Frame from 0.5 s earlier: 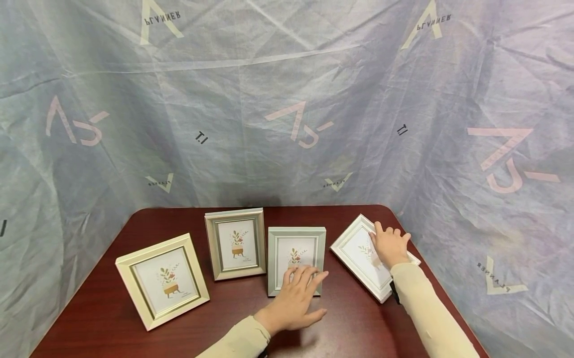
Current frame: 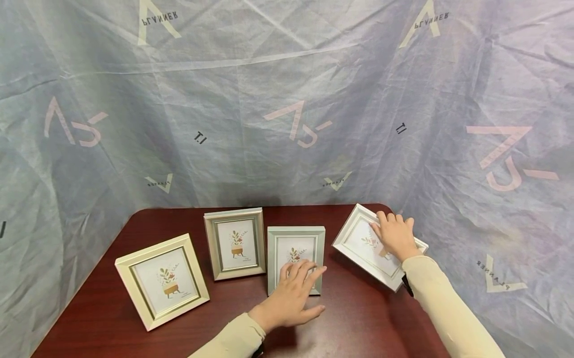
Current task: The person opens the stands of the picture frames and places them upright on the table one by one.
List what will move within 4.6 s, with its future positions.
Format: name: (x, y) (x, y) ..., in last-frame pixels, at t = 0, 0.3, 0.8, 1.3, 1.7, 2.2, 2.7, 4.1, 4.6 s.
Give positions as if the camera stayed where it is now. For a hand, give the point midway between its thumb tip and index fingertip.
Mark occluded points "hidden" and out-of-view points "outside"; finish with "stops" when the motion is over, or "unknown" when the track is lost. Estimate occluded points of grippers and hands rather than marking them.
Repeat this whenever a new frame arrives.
white picture frame: (378, 248) (379, 243) (376, 237) (366, 241) (362, 248) (362, 247) (358, 241) (344, 238) (345, 236)
left hand: (326, 288) (325, 286) (322, 285) (318, 283) (315, 280) (298, 262) (282, 238) (284, 220) (301, 215)
right hand: (377, 221) (376, 218) (373, 217) (368, 224) (367, 234) (364, 239) (361, 242) (353, 239) (353, 237)

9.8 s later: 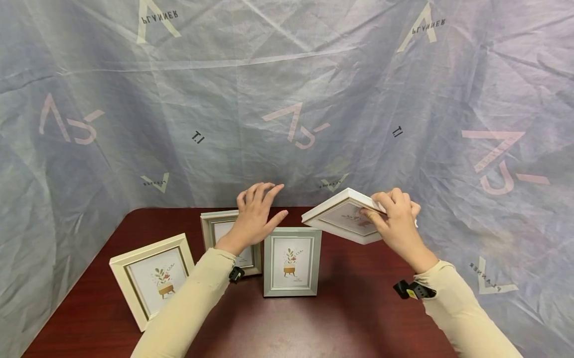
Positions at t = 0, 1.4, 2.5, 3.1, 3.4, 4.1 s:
white picture frame: (354, 217) (356, 230) (357, 250) (355, 263) (356, 269) (356, 271)
left hand: (285, 200) (315, 214) (327, 228) (329, 237) (329, 242) (335, 240)
right hand: (367, 210) (382, 218) (384, 243) (384, 257) (384, 261) (385, 264)

